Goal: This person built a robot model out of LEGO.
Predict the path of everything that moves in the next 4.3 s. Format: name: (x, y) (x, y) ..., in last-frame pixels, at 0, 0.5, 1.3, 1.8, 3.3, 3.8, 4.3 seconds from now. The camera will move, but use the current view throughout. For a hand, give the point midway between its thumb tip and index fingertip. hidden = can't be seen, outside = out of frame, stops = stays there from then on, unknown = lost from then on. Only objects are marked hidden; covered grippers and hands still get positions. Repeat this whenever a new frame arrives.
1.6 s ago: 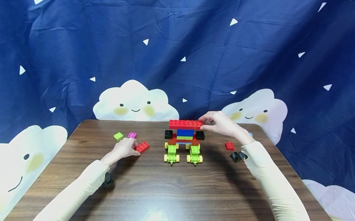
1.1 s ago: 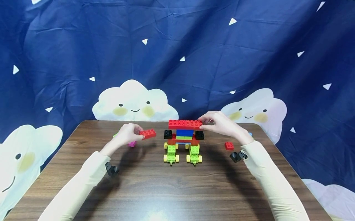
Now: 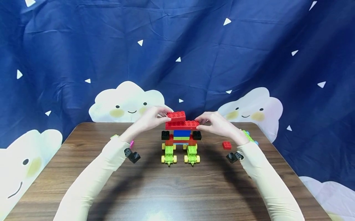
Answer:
red 2x4 brick: (176, 116) (182, 120) stops
left hand: (176, 116) (181, 119) stops
right hand: (200, 125) (200, 125) (200, 125) (193, 121) stops

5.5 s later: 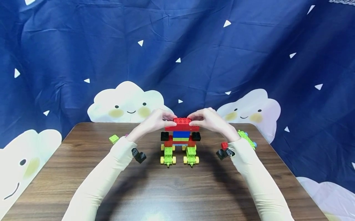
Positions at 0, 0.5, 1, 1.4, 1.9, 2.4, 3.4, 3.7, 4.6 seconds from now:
pink 2x2 brick: hidden hidden hidden (128, 144) (128, 144) (127, 143) (135, 136) (146, 125) (161, 120)
left hand: (181, 121) (180, 121) (176, 119) (157, 121) (138, 133) (132, 145) (138, 138) (150, 126) (166, 121)

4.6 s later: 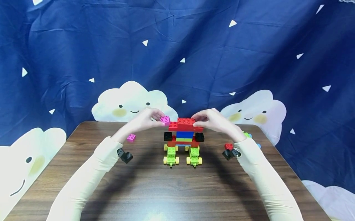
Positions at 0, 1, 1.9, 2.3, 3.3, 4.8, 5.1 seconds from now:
left hand: (169, 122) (172, 123) (173, 124) (171, 125) (173, 124) (136, 136) (136, 139)

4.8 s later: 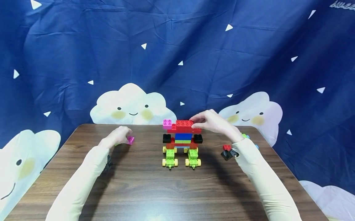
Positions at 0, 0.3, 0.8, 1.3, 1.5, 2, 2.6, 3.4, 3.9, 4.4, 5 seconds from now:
pink 2x2 brick: (130, 140) (130, 140) (135, 138) (140, 130) (142, 127) (148, 119) (155, 118) (159, 119) stops
left hand: (135, 138) (135, 141) (140, 139) (146, 131) (148, 128) (155, 120) (162, 119) (166, 121) stops
right hand: (195, 124) (195, 124) (195, 124) (194, 123) (193, 122) (182, 120) (174, 124) stops

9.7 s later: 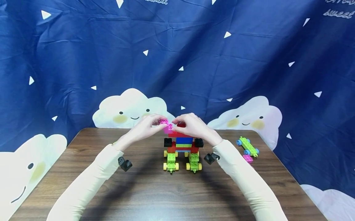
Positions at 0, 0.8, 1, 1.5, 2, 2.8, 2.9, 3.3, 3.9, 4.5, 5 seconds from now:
pink 2x2 brick: (248, 159) (248, 159) (248, 159) (248, 159) (247, 159) (246, 152) (244, 149) (229, 134) (209, 126) (203, 128) (202, 128)
right hand: (177, 127) (211, 122) (221, 126) (244, 140) (254, 156) (250, 154) (248, 150) (233, 134) (214, 127) (208, 128) (207, 128)

